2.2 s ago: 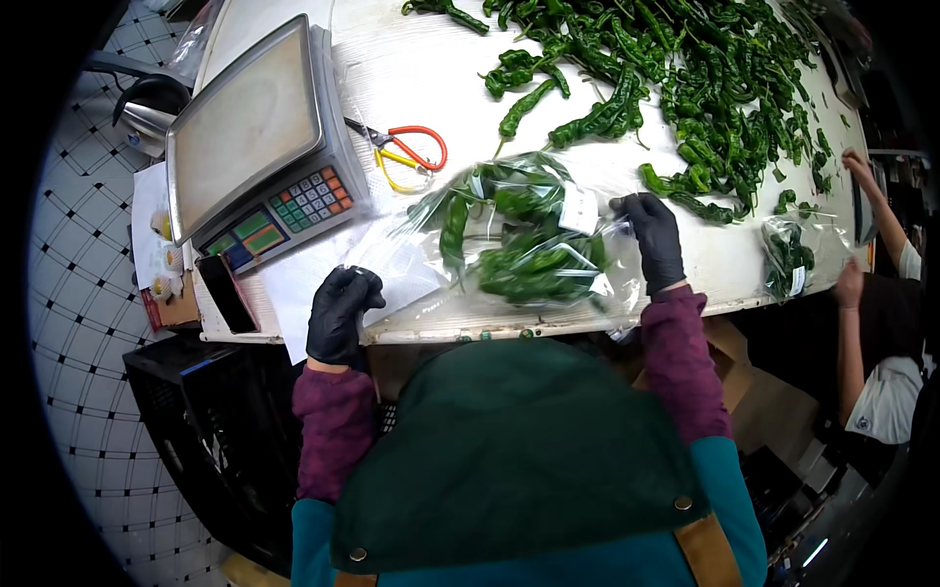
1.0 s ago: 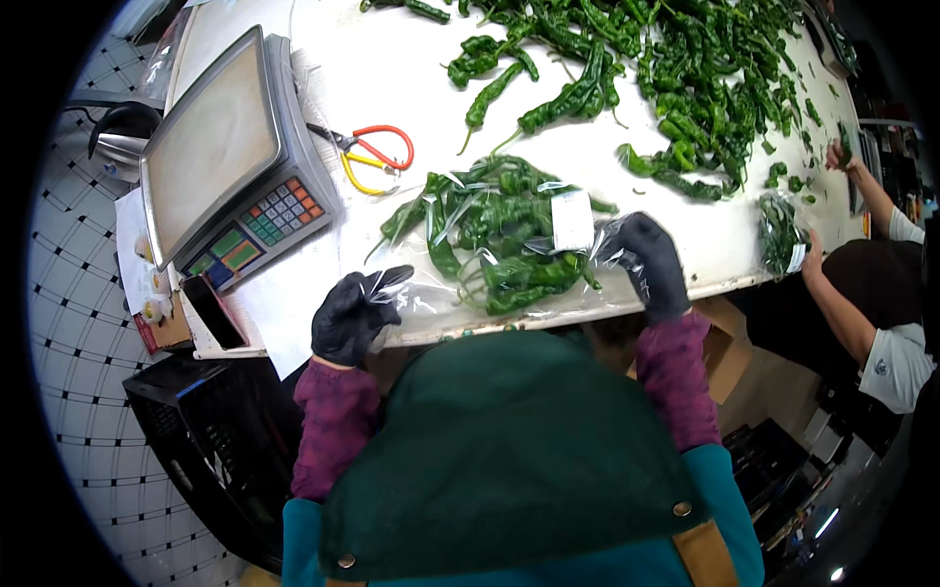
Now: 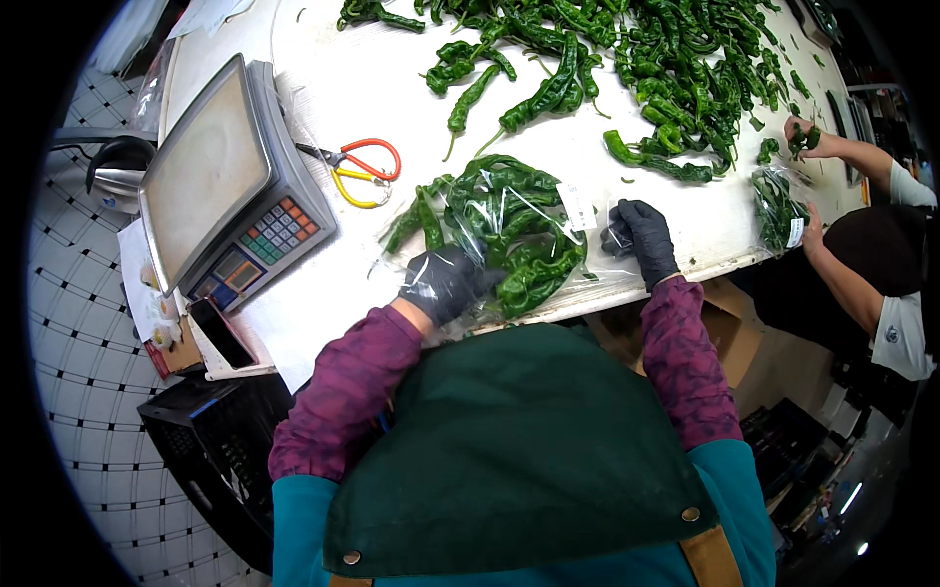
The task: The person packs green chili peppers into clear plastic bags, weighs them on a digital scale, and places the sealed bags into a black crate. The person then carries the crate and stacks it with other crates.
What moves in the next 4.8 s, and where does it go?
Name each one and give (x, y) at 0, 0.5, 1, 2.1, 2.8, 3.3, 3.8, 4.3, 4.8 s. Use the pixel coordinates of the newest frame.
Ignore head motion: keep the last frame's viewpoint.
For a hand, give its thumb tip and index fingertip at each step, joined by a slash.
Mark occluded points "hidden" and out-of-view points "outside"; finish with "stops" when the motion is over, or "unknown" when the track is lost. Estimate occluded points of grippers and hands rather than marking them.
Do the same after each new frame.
clear bag of green peppers with white label: (507, 235) (510, 230) (503, 230) (500, 227) (505, 225) (507, 225) (512, 228) (516, 214) (525, 211)
left hand: (486, 274)/(479, 261) (452, 275)/(462, 270) (252, 270)/(215, 195) (356, 256)/(378, 242) (373, 260)/(368, 242) (390, 278)/(393, 267) (450, 245)/(455, 233) (474, 245)/(482, 225) (427, 249)/(429, 253)

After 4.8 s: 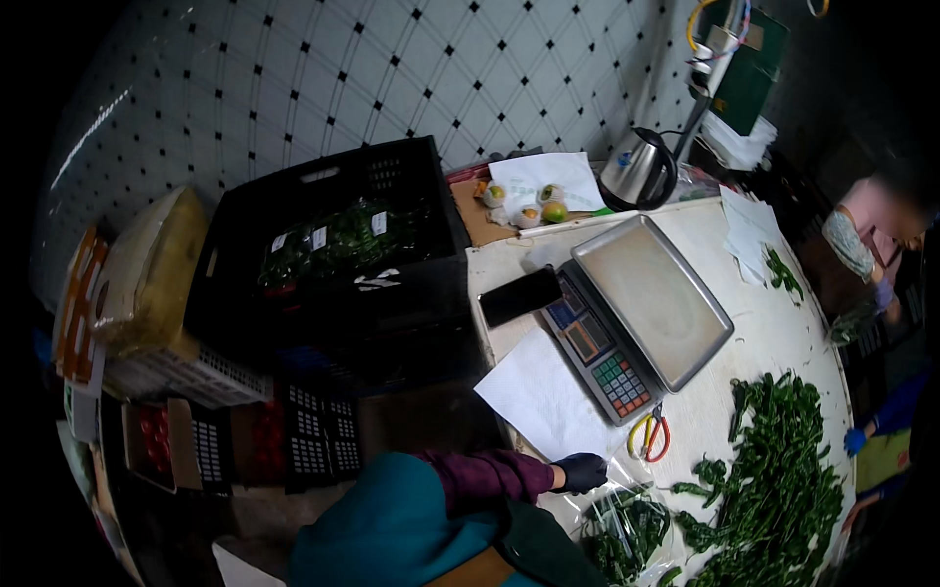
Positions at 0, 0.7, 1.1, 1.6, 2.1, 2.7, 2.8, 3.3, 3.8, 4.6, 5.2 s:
clear bag of green peppers with white label: (621, 531) (614, 514) (610, 509) (651, 528) (744, 271) (679, 314) (679, 314) (682, 315) (669, 318) (653, 547) (600, 536)
left hand: (607, 483)/(600, 483) (597, 470)/(593, 469) (612, 463)/(607, 462) (728, 489)/(724, 488) (735, 315)/(747, 317) (572, 491)/(571, 483) (573, 476)/(565, 472) (619, 391)/(615, 392) (590, 350)/(596, 359) (673, 423)/(669, 437) (579, 430)/(580, 427)
right hand: outside (628, 571)/(619, 571) (625, 564)/(615, 563) (626, 569)/(617, 568) (625, 573)/(618, 572) (664, 538)/(659, 540) (684, 510)/(681, 509) (711, 423)/(703, 424) (713, 411)/(694, 414) (584, 559)/(591, 551) (640, 576)/(628, 568)

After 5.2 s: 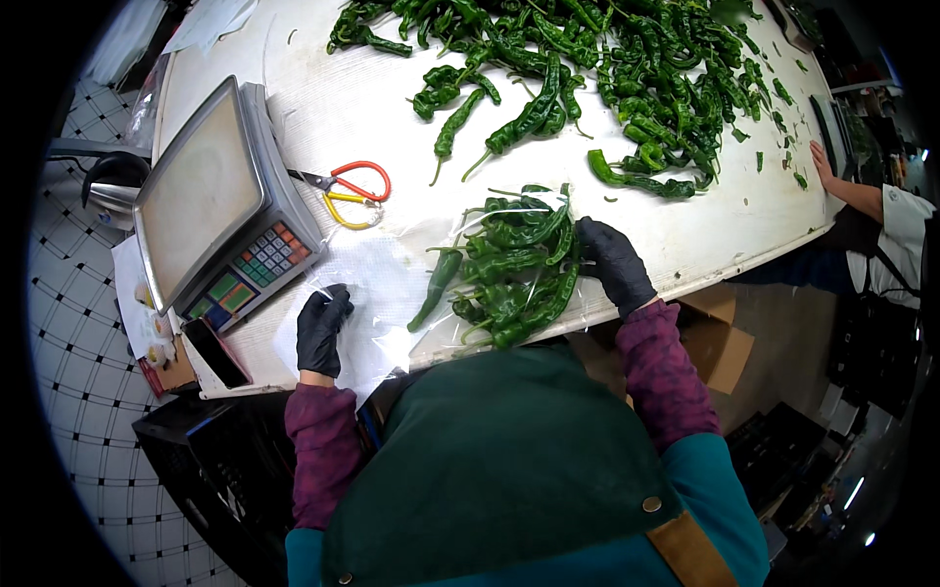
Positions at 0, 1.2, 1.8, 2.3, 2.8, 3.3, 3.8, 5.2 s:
clear bag of green peppers with white label: (502, 270) (510, 244) (492, 266) (478, 248) (482, 240) (477, 240) (478, 242) (473, 251)
left hand: (340, 301)/(341, 292) (392, 263)/(400, 273) (371, 293)/(380, 286) (374, 290)/(378, 278) (367, 309)/(375, 300) (342, 315)/(366, 311) (356, 314)/(371, 312) (385, 336)/(397, 339)
right hand: (587, 223)/(571, 229) (594, 225)/(584, 215) (563, 227)/(551, 241) (561, 228)/(550, 225) (588, 210)/(577, 208) (586, 234)/(577, 240) (585, 246)/(579, 252) (612, 229)/(586, 247)

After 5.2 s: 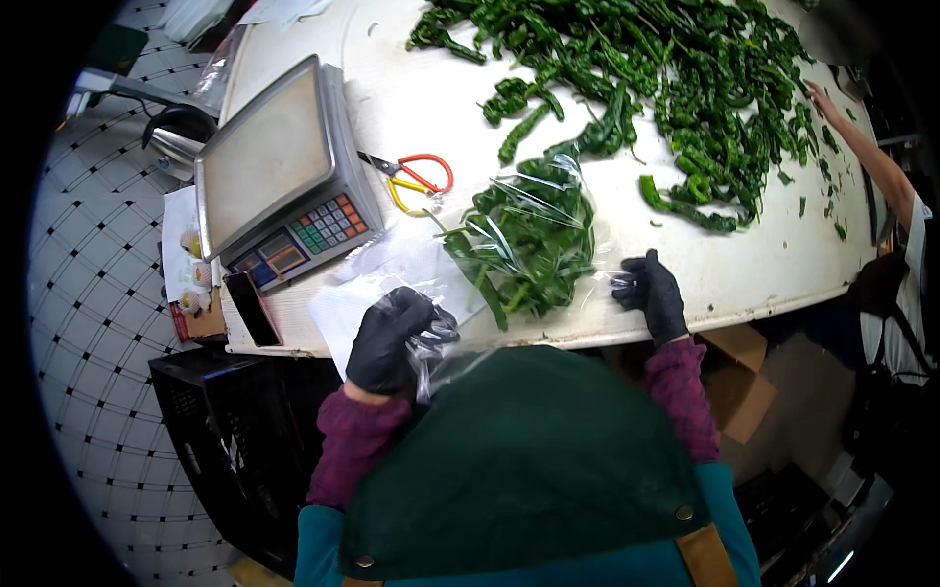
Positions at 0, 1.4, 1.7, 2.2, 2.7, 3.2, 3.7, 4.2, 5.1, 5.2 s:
clear bag of green peppers with white label: (520, 247) (240, 160) (240, 160) (231, 170) (226, 172) (245, 167) (238, 178) (245, 175) (220, 203) (213, 203)
single long green pepper: hidden (338, 281) (340, 280) (286, 313) (240, 206) (214, 241) (191, 277) (191, 277) hidden hidden
left hand: (423, 302)/(434, 309) (332, 296)/(291, 287) (319, 269)/(263, 268) (267, 271)/(251, 259) (277, 263)/(256, 259) (330, 288)/(335, 288) (329, 316)/(327, 309) (281, 290)/(286, 288) (200, 299)/(190, 291) (174, 298)/(165, 290)
right hand: (653, 251)/(626, 266) (388, 269)/(389, 261) (377, 289)/(374, 274) (334, 310)/(335, 311) (279, 221)/(270, 218) (306, 278)/(293, 268) (311, 318)/(301, 310) (330, 333)/(325, 315) (305, 166)/(289, 160) (274, 149)/(260, 143)

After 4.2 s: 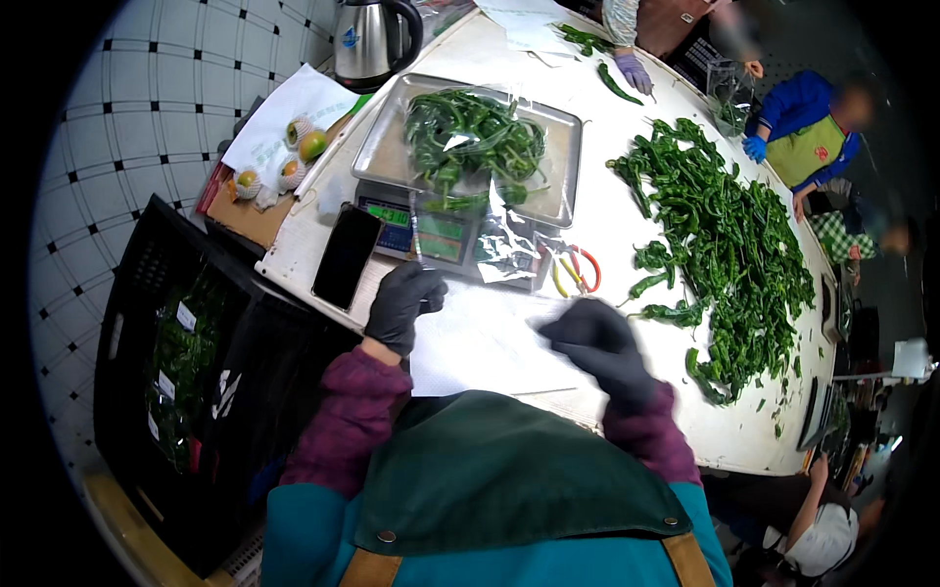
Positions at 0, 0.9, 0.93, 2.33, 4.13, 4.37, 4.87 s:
clear bag of green peppers with white label: (473, 150) (474, 153) (481, 148) (495, 164) hidden hidden (248, 308)
left hand: (436, 275)/(439, 276) (385, 217)/(394, 201) (373, 188)/(379, 171) (411, 174)/(397, 167) (281, 181)/(269, 169) (191, 279)/(185, 272) (239, 337)/(248, 340)
right hand: (558, 355)/(568, 340) (606, 222)/(600, 207) (627, 203)/(620, 187) (565, 184)/(576, 193) (652, 305)/(639, 304) (661, 325)/(652, 322) (639, 356)/(639, 368)

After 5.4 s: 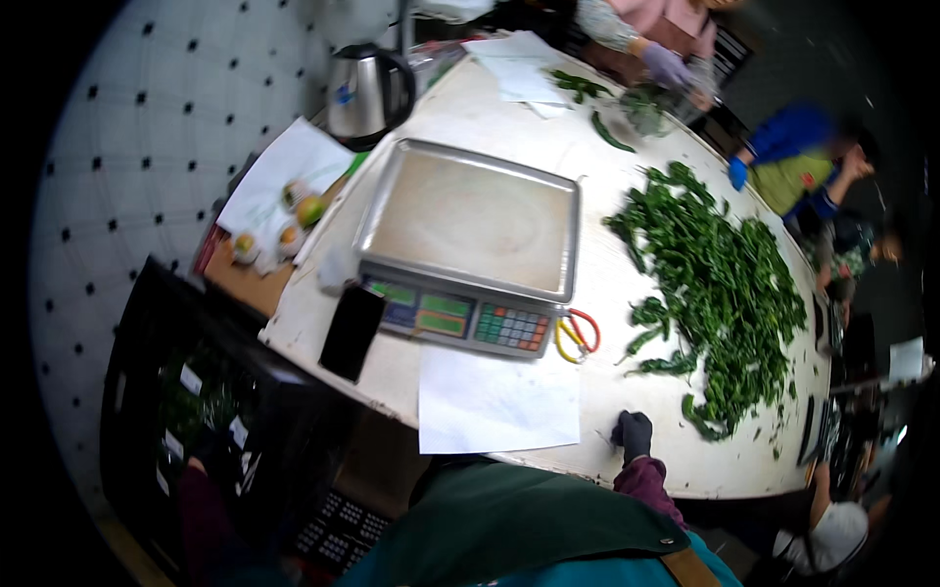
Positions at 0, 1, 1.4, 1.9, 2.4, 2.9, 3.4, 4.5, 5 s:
clear open bag of green peppers: (646, 109) (642, 155) (685, 216) (494, 219) (484, 218) stops
sealed bag of green peppers with printed label: hidden hidden hidden (823, 232) (823, 232) (604, 281) (654, 301) (673, 412) (702, 423)
left hand: (222, 410)/(222, 407) (465, 398)/(462, 383) (537, 382)/(536, 350) (406, 222)/(396, 197) (390, 317)/(388, 306) (515, 392)/(520, 378) (512, 398)/(515, 388) (621, 430)/(623, 396) (631, 440)/(634, 410)
right hand: (625, 412)/(622, 419) (695, 109)/(695, 118) (728, 64)/(714, 69) (676, 304)/(663, 318) (622, 376)/(616, 377) (591, 303)/(610, 281) (682, 335)/(681, 319) (646, 448)/(640, 431) (680, 446)/(674, 423)

